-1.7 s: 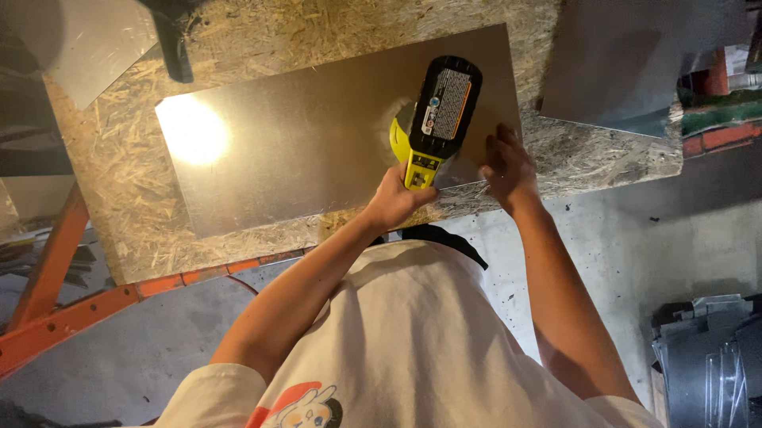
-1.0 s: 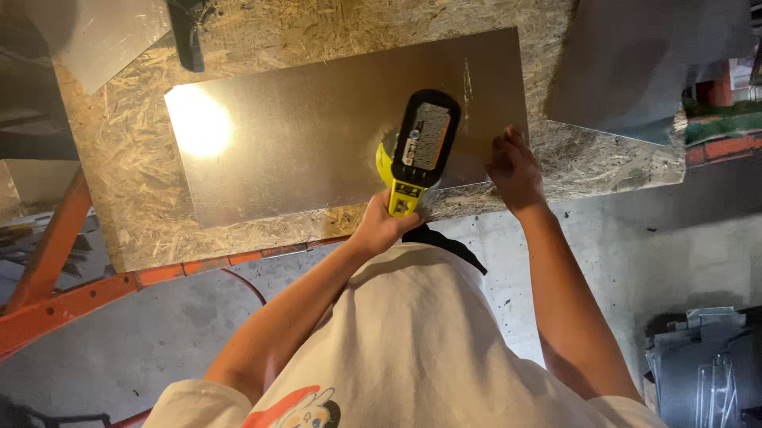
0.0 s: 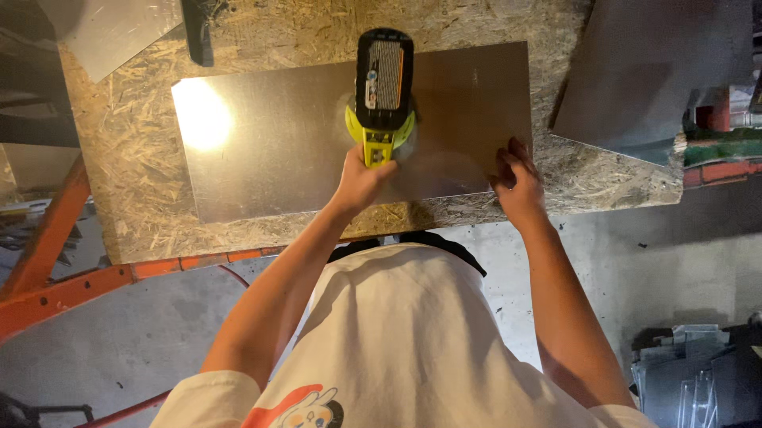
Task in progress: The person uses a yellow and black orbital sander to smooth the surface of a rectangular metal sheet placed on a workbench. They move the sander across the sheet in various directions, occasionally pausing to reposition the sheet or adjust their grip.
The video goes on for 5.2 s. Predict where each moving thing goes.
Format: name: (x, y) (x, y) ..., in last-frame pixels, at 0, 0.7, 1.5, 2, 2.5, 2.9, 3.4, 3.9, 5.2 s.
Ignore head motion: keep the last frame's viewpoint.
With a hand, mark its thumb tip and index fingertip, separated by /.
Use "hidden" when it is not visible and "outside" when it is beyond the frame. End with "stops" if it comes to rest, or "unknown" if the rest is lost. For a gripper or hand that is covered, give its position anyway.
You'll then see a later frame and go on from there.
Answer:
yellow and black orbital sander: (381, 100) (380, 64) (340, 73) (338, 98) (343, 124) (335, 143) (336, 166) (302, 171) (265, 101)
left hand: (398, 168)/(392, 157) (401, 126)/(390, 115) (367, 131)/(354, 121) (365, 163)/(354, 154) (365, 187)/(356, 179) (359, 207)/(351, 199) (355, 229)/(349, 218) (327, 231)/(319, 223) (301, 158)/(290, 152)

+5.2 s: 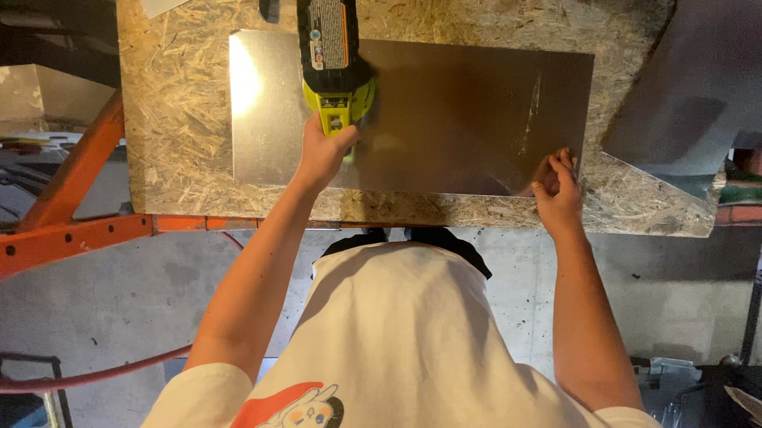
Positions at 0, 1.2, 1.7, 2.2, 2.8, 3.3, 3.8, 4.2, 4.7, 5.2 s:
yellow and black orbital sander: (335, 69) (278, 61) (239, 61) (277, 57) (312, 76) (300, 108) (245, 91) (256, 66) (311, 76) (310, 127)
left hand: (358, 134)/(349, 126) (310, 117)/(296, 104) (277, 112)/(267, 102) (308, 111)/(298, 100) (337, 146)/(327, 133) (325, 176)/(316, 162) (284, 152)/(275, 140) (297, 124)/(287, 115) (336, 145)/(328, 134) (331, 191)/(322, 179)

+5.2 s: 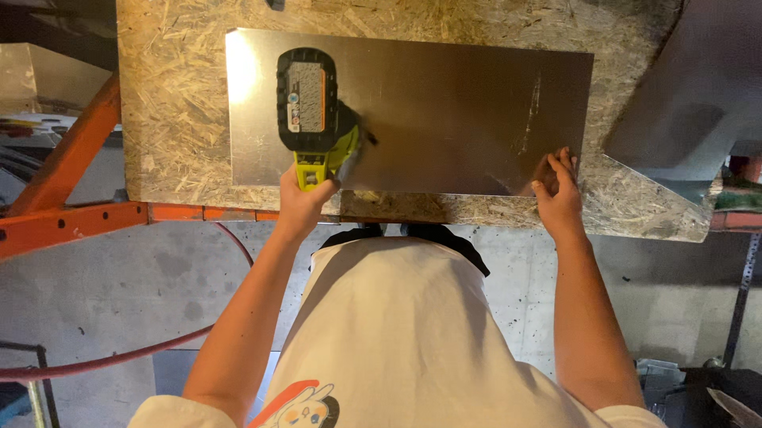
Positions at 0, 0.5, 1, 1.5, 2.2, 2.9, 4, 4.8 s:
yellow and black orbital sander: (313, 119) (254, 135) (229, 131) (244, 90) (263, 123) (327, 117) (348, 54) (398, 56)
left hand: (333, 186)/(323, 172) (292, 200)/(284, 190) (268, 200)/(265, 193) (283, 161)/(276, 149) (301, 191)/(294, 178) (338, 187)/(334, 178) (365, 116)/(356, 105) (410, 118)/(401, 105)

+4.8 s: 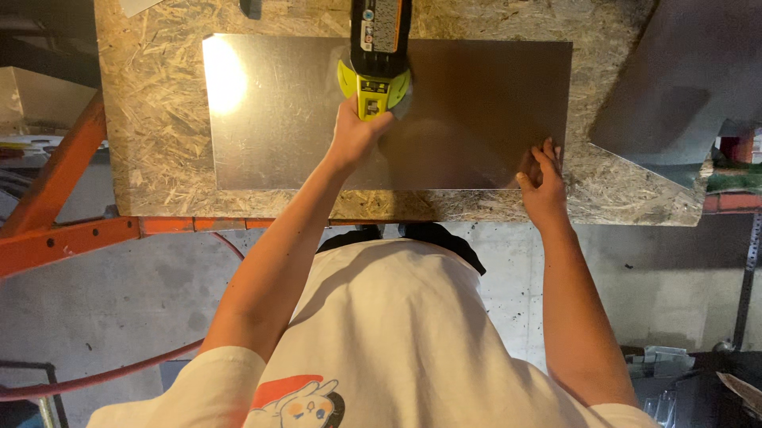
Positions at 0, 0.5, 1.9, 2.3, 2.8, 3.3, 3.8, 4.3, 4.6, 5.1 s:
yellow and black orbital sander: (377, 57) (381, 75) (391, 136) (414, 120) (413, 74) (422, 51) (468, 53) (524, 50) (550, 45) (579, 46)
left hand: (394, 118)/(384, 106) (392, 144)/(383, 133) (390, 209)/(391, 197) (413, 190)/(411, 180) (421, 142)/(414, 129) (427, 114)/(423, 105) (470, 116)/(461, 105) (518, 113)/(509, 103) (533, 106)/(521, 95) (559, 107)/(547, 93)

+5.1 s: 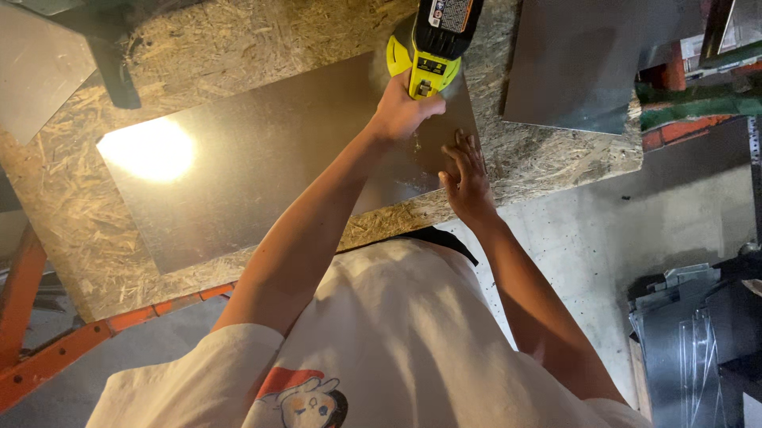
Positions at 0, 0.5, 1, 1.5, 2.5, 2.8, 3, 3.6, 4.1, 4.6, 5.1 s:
yellow and black orbital sander: (436, 45) (440, 52) (424, 81) (392, 113) (345, 159) (354, 164) (362, 160) (390, 148) (437, 150) (459, 141) (467, 130)
left hand: (441, 108)/(423, 99) (444, 115)/(441, 105) (432, 154)/(422, 143) (401, 184)/(392, 173) (355, 228)/(352, 215) (366, 236)/(364, 222) (372, 232)/(370, 221) (395, 219)/(392, 209) (430, 223)/(424, 208) (451, 213)/(444, 198) (460, 206)/(451, 189)
right hand: (441, 170)/(443, 148) (441, 174)/(449, 149) (439, 174)/(447, 150) (451, 166)/(445, 153) (451, 165)/(448, 146) (453, 163)/(449, 143) (460, 155)/(447, 148) (497, 161)/(480, 143) (519, 167)/(509, 150) (521, 174)/(513, 157) (518, 178)/(512, 162)

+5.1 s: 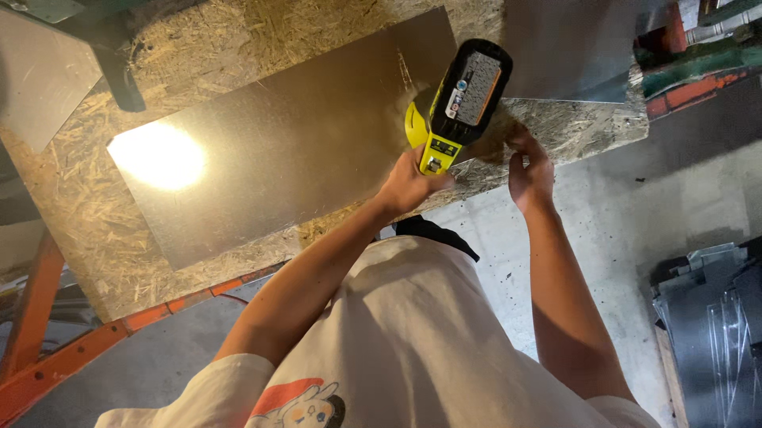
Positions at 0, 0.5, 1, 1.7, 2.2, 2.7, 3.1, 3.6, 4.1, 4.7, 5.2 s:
yellow and black orbital sander: (460, 108) (438, 71) (434, 51) (410, 73) (369, 114) (328, 141) (318, 161) (285, 170) (256, 148) (239, 110) (260, 92)
left hand: (458, 185)/(448, 170) (446, 148)/(434, 140) (451, 113)/(438, 103) (419, 148)/(410, 137) (386, 181)/(380, 172) (349, 206)/(347, 197) (342, 227)/(336, 215) (317, 230)/(309, 220) (296, 207)/(286, 198) (289, 168)/(275, 159) (304, 148)/(290, 142)
right hand: (518, 157)/(510, 141) (490, 158)/(484, 131) (467, 165)/(457, 147) (457, 149)/(456, 140) (451, 149)/(442, 135) (447, 147)/(443, 132) (448, 141)/(442, 138) (448, 147)/(443, 132) (454, 150)/(448, 129) stops

